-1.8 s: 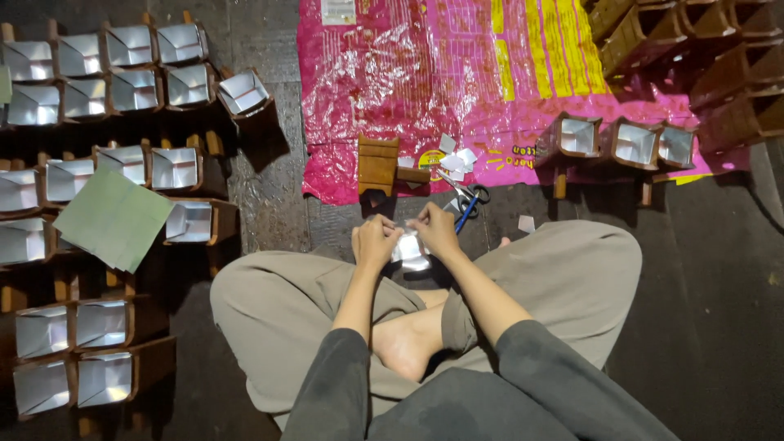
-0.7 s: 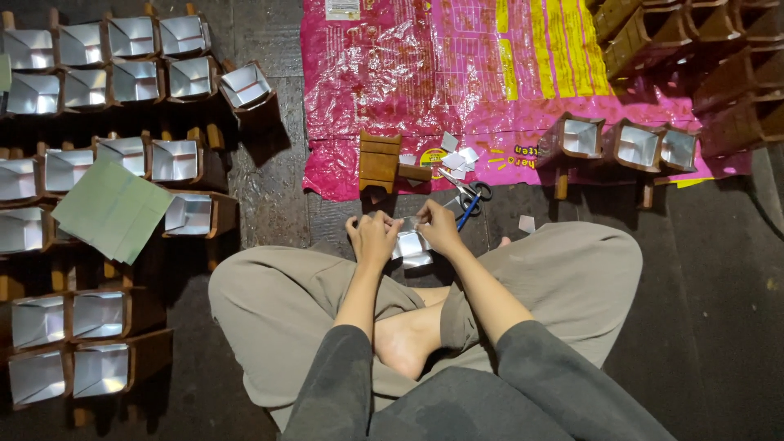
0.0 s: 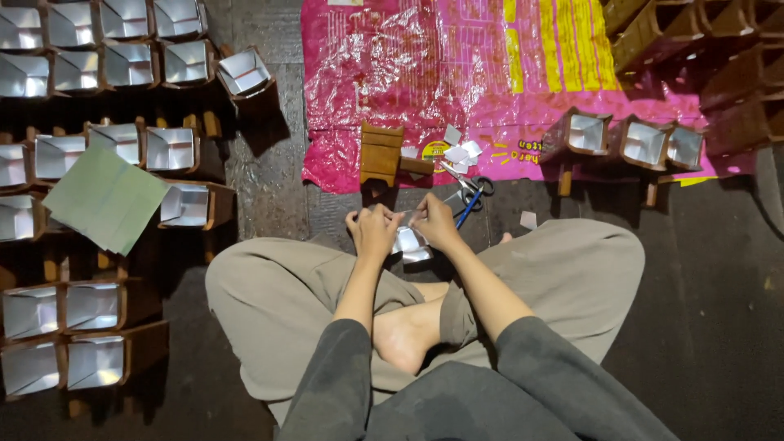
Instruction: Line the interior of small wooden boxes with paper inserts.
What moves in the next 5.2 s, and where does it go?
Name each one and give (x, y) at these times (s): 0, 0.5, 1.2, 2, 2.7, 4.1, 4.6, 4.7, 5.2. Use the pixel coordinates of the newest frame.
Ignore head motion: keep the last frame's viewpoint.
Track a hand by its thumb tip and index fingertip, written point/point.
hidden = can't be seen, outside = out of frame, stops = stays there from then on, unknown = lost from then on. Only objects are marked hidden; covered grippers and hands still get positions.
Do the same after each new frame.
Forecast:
right hand: (410, 224)/(418, 211) (405, 226)/(419, 210) (399, 222)/(418, 208) (400, 214)/(419, 211) (416, 213)/(416, 208) (398, 223)/(412, 209) (401, 213)/(416, 210) (405, 212)/(415, 210) (411, 211)/(426, 186)

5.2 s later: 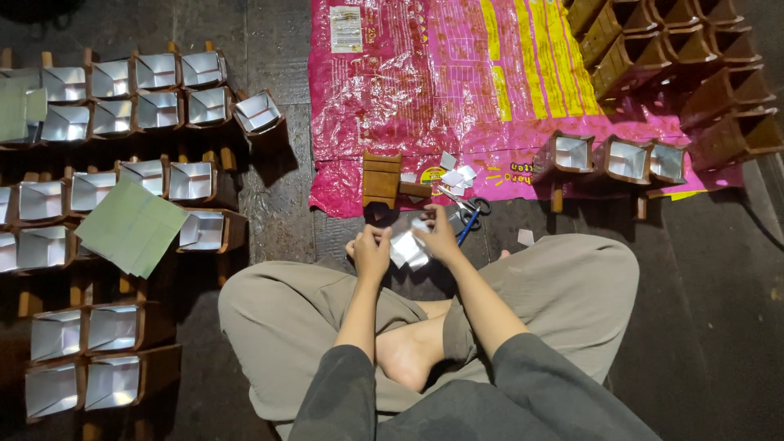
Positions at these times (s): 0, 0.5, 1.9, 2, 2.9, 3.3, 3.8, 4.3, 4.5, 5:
silver paper insert: (408, 246) (408, 243) (410, 255) stops
left hand: (390, 230)/(383, 236) (389, 228)/(388, 230) (403, 241)/(393, 236) (401, 242)/(393, 238) (399, 242)/(391, 236) (396, 242)/(393, 238) (397, 234)/(390, 240) stops
right hand: (412, 232)/(425, 208) (418, 231)/(416, 218) (414, 238)/(419, 227) stops

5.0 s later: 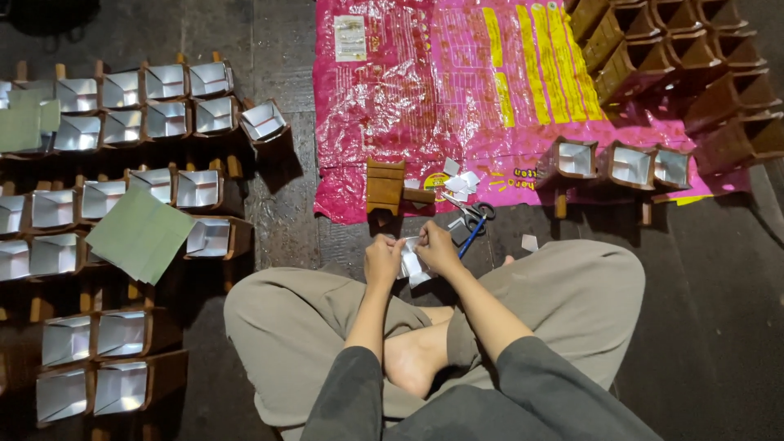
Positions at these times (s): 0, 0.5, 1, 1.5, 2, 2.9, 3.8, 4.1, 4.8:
silver paper insert: (413, 262) (412, 264) (411, 265) (411, 270) (415, 262) (411, 264) (414, 243) (415, 244) (415, 266)
right hand: (416, 249)/(421, 237) (409, 251)/(421, 237) (404, 250)/(421, 236) (396, 247)/(422, 239) (419, 240)/(423, 236) (416, 248)/(420, 236) (425, 233)/(430, 224) (425, 234)/(427, 223) (409, 251)/(413, 237)

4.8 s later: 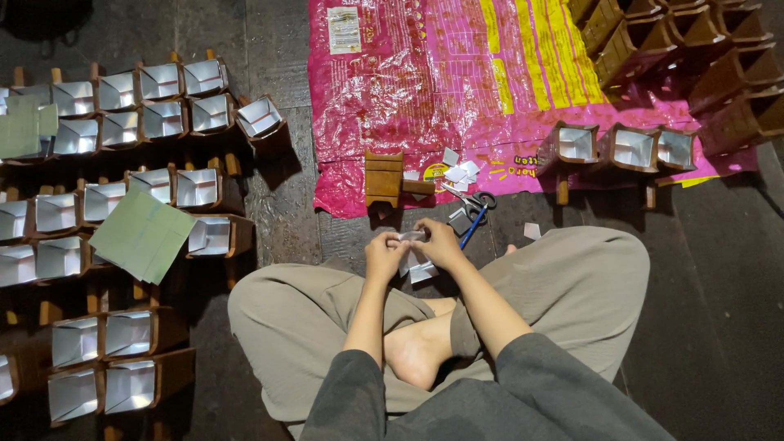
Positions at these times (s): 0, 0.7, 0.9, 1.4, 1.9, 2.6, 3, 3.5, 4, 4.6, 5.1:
left hand: (407, 244)/(400, 239) (404, 242)/(395, 236) (403, 243)/(394, 237) (402, 243)/(394, 238) (401, 234)/(394, 237) stops
right hand: (410, 243)/(414, 229) (420, 238)/(423, 228) (419, 235)/(422, 228) (403, 237)/(425, 230) (416, 232)/(422, 227) (421, 236)/(421, 227) (419, 239)/(421, 229) (414, 241)/(421, 228) (405, 242)/(420, 225) (419, 230)/(420, 225) (419, 236)/(426, 207)

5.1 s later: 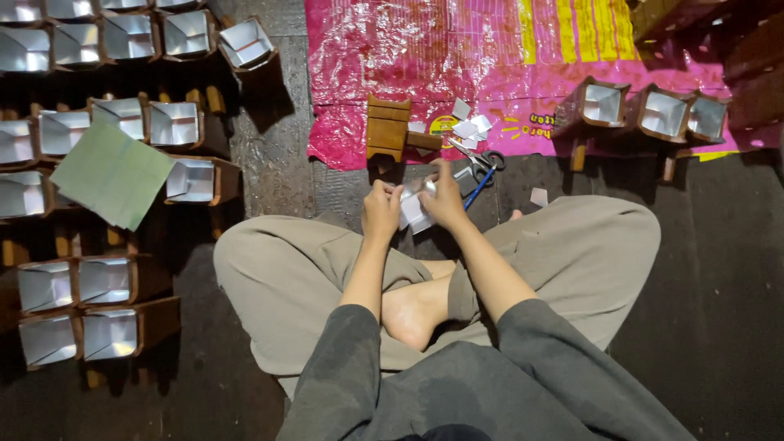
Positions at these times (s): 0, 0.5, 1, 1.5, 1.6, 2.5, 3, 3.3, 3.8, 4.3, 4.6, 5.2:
left hand: (400, 188)/(391, 192) (395, 183)/(394, 191) (399, 189)/(398, 191) (402, 206)/(397, 195) (403, 205)/(397, 196) (403, 204)/(396, 195) (402, 204)/(396, 195) (401, 203)/(397, 195) (402, 196)/(398, 193) stops
right hand: (422, 195)/(432, 164) (423, 188)/(424, 176) (423, 184)/(421, 171) (413, 204)/(418, 188) (414, 204)/(422, 190) (424, 195)/(428, 192) (410, 195)/(429, 194) (402, 197)/(427, 193) (421, 193)/(428, 191) (425, 196)/(426, 190) (423, 201)/(427, 192) (412, 203)/(426, 191)

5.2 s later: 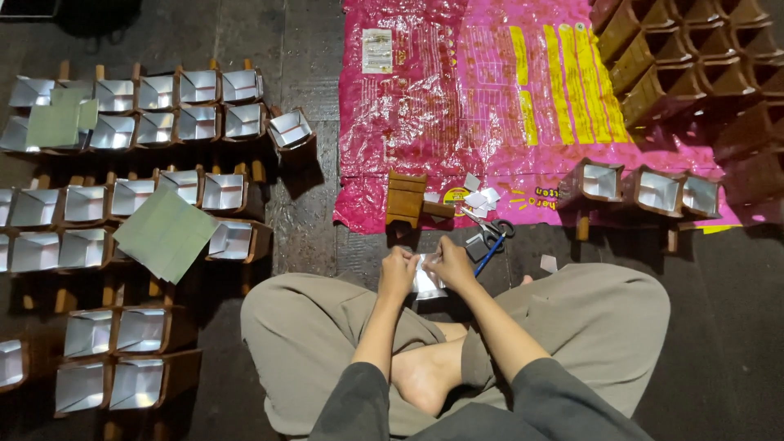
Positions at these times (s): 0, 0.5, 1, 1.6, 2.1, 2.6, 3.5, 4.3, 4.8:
silver paper insert: (428, 277) (428, 276) (431, 274) (454, 262) (507, 215) (478, 223) (390, 234) (379, 239) (380, 239)
small wooden box with peg: (404, 200) (404, 200) (404, 200) (404, 200) (408, 200) (408, 227) (368, 242) stops
left hand: (417, 258)/(408, 257) (415, 260)/(407, 256) (415, 253)/(408, 256) (439, 240)/(431, 234) (439, 226)/(452, 203) (409, 271)/(427, 267) (355, 282)/(363, 275) (364, 240)/(360, 239) (364, 240)/(355, 236)
right hand: (426, 267)/(438, 256) (428, 256)/(439, 252) (437, 258)/(440, 251) (466, 242)/(464, 242) (531, 227)/(527, 226) (509, 223)/(506, 224) (413, 220)/(413, 220) (389, 229)/(398, 223) (389, 230)/(385, 215)

